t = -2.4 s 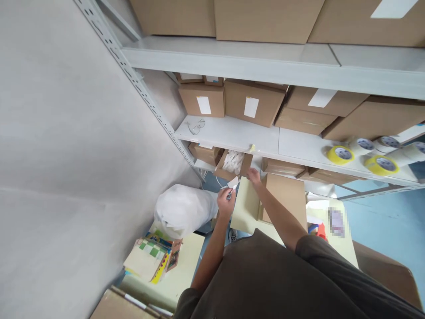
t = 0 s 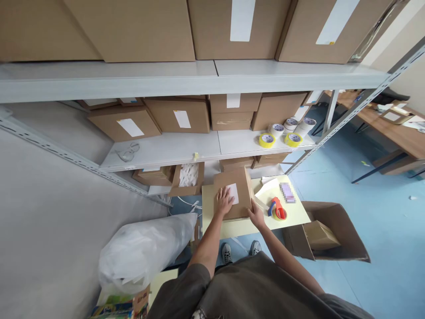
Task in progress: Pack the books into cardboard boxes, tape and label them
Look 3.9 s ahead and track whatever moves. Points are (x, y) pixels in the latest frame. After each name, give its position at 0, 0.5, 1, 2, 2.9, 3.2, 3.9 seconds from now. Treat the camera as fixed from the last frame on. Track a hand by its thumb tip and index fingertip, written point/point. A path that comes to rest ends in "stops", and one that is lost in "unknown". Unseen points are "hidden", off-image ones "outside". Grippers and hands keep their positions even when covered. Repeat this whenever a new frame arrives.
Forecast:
small taped cardboard box: (234, 192) (225, 191) (233, 189) (327, 212) (327, 218) stops
white shipping label: (232, 193) hidden hidden (288, 214) (312, 213) (320, 213) (320, 213)
right hand: (247, 207)/(250, 198) (233, 201)/(238, 191) (244, 203)/(249, 192) (381, 232)/(383, 229) (391, 200)/(391, 195) (342, 180)/(343, 173) (278, 183)/(278, 176)

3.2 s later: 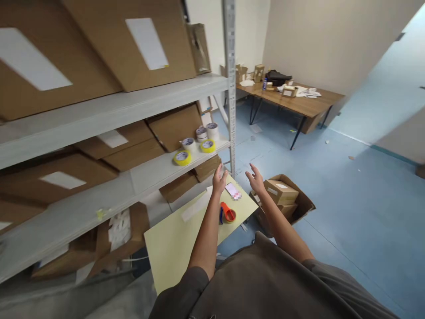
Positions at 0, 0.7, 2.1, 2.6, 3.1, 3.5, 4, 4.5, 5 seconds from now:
orange and blue tape dispenser: (227, 214) (227, 214) (212, 204) (191, 215) (174, 221) (172, 208) (164, 176) (159, 176) (165, 174)
left hand: (226, 170)/(221, 164) (177, 211)/(176, 206) (193, 221)/(192, 217) (173, 216)/(178, 211) (141, 226)/(151, 219) (140, 220)/(148, 212) (131, 219)/(115, 219) (137, 219)/(126, 217) (152, 215)/(145, 211)
right hand: (246, 172)/(248, 163) (201, 201)/(201, 192) (215, 209)/(214, 203) (194, 222)/(197, 207) (171, 226)/(183, 218) (173, 213)/(178, 206) (166, 178)/(166, 173) (161, 178)/(159, 173) (173, 192)/(168, 185)

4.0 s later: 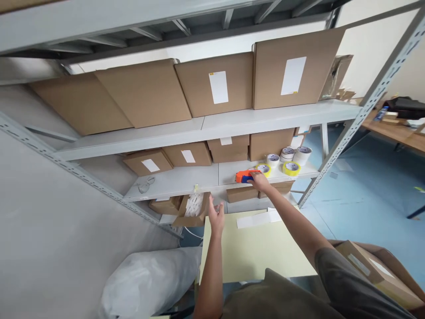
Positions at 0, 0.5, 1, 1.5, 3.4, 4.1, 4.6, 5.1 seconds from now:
cream and green checkered book: hidden hidden hidden outside outside outside outside (214, 246)
left hand: (221, 201)/(209, 194) (224, 203)/(215, 197) (232, 205)/(227, 199) (213, 244)/(203, 238) unknown
right hand: (248, 180)/(248, 176) (241, 177)/(240, 172) (251, 194)/(248, 186) (227, 228)/(222, 223) outside outside outside (232, 242)/(226, 230)

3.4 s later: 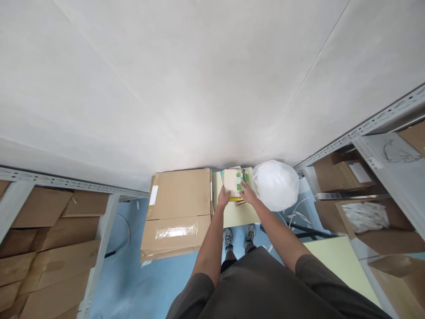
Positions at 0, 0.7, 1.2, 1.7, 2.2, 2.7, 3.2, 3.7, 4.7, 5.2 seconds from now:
cream and green checkered book: (232, 182) (231, 181) (286, 213) outside outside outside outside outside (353, 294) (333, 269)
right hand: (240, 191)/(240, 182) (241, 190)/(242, 181) (295, 229)/(297, 212) outside outside outside outside outside (361, 314)/(358, 312) (336, 283)/(330, 278)

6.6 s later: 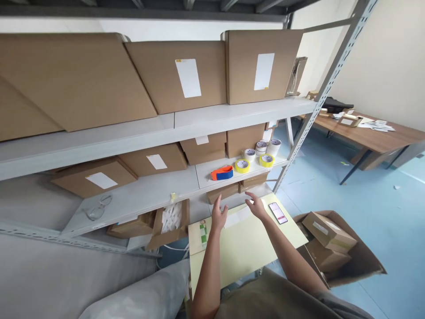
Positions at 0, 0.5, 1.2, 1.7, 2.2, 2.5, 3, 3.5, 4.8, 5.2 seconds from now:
orange and blue tape dispenser: (222, 174) (221, 173) (245, 198) (273, 228) (272, 226) (278, 231) stops
white foam wrapping sheet: hidden hidden hidden hidden hidden hidden hidden hidden outside (193, 260)
left hand: (227, 205)/(221, 194) (227, 208)/(225, 199) (220, 227)/(221, 218) (238, 242)/(238, 234) (244, 247)/(239, 237) (216, 276)/(202, 268) outside outside outside (173, 275)/(156, 265)
right hand: (246, 200)/(243, 193) (225, 177)/(223, 174) (249, 205)/(247, 201) (278, 234)/(276, 230) (274, 226)/(271, 219) (238, 233)/(232, 225) outside/(142, 318) outside (133, 318)/(133, 312) (218, 245)/(216, 240)

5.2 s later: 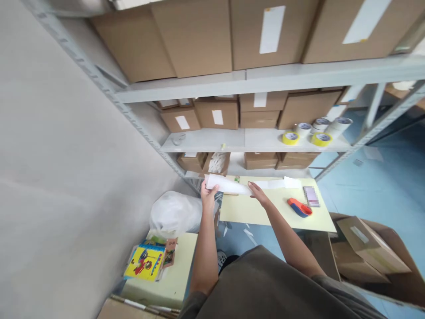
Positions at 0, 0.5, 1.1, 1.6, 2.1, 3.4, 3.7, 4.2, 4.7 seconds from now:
cream and green checkered book: (232, 179) (232, 179) (232, 179) (232, 179) (232, 179) (225, 185) (234, 188) (247, 203) (248, 201)
white foam wrapping sheet: (228, 185) (256, 190) (255, 199) (253, 205) (256, 206) (255, 206) (255, 206) (261, 208) (261, 208)
left hand: (216, 183)/(206, 177) (243, 190)/(237, 185) (241, 198)/(240, 202) (240, 209)/(238, 210) (253, 220)/(252, 210) (220, 190)/(220, 189) (228, 197)/(229, 196) (238, 213)/(235, 209) (243, 214)/(242, 214)
right hand: (247, 184)/(246, 183) (276, 185)/(277, 187) (273, 189)/(273, 190) (268, 196)/(268, 196) (263, 216)/(261, 207) (229, 193)/(233, 190) (237, 195)/(239, 194) (252, 209)/(254, 205) (249, 216)/(249, 207)

